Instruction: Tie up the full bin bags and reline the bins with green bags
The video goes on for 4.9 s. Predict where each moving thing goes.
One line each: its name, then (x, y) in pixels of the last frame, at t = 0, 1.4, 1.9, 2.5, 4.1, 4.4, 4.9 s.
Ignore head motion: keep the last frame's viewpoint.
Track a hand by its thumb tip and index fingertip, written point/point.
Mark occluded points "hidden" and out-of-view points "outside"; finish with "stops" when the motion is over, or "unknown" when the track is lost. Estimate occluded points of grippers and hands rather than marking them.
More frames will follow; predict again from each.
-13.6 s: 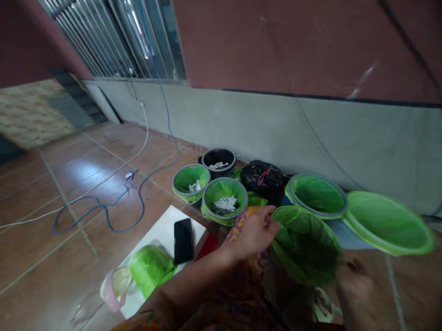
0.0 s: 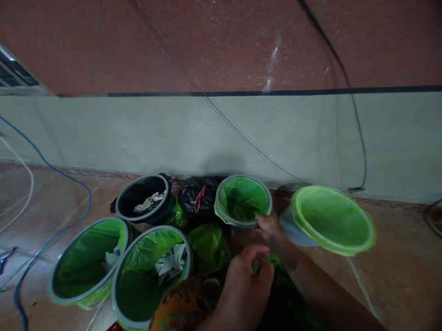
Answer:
brown bin with green liner: (280, 294) (280, 294) (280, 294) (280, 294) outside outside (393, 231)
blue bin with grey rim and empty green liner: (243, 202) (255, 204) stops
pale bin with light green liner: (330, 221) (330, 221) (334, 221) (318, 216) (313, 215) stops
left hand: (270, 264)/(273, 255) (294, 270)/(294, 264) (295, 270)/(295, 266) (296, 268)/(294, 264) (356, 313)/(352, 300) (396, 266)/(382, 252) (350, 251)/(351, 249)
right hand: (252, 216)/(254, 214) (267, 218)/(268, 218) (324, 233)/(316, 235) (311, 230)/(308, 231) outside outside (408, 249)/(403, 250)

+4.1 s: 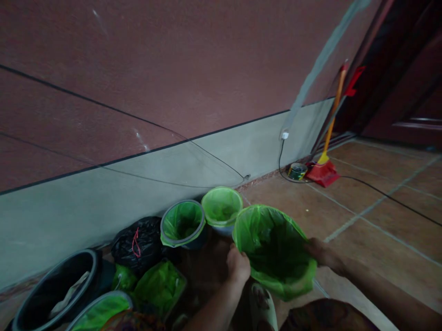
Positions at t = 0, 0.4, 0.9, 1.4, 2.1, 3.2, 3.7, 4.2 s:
brown bin with green liner: (274, 250) (281, 219) (259, 194) (258, 192) (259, 190) (194, 237) stops
grey-rimmed bin with green liner and paper scraps: (102, 314) (102, 314) (102, 314) (102, 314) (102, 314) (102, 314) outside outside
left hand: (238, 254)/(239, 249) (254, 215)/(251, 211) (241, 220)/(243, 219) (215, 230)/(218, 232) (255, 205)/(258, 207) (103, 327)/(106, 322) outside outside
right hand: (296, 248)/(304, 257) (300, 228)/(302, 231) (266, 201)/(266, 203) (260, 203)/(259, 208) (275, 195)/(272, 195) unknown

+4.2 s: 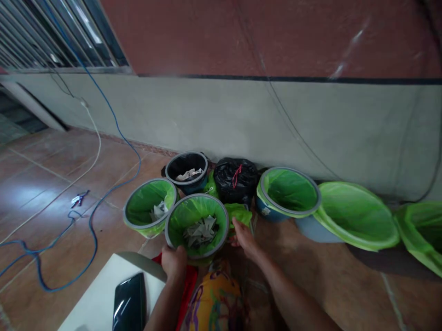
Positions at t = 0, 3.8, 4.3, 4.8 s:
grey-rimmed bin with green liner and paper scraps: (197, 227) (266, 245) (270, 248) (275, 247)
small square bin with green bag: (239, 217) hidden (205, 233) (205, 233)
right hand: (234, 220)/(229, 225) (290, 272)/(287, 274) (297, 271)/(298, 278) (307, 269)/(316, 275)

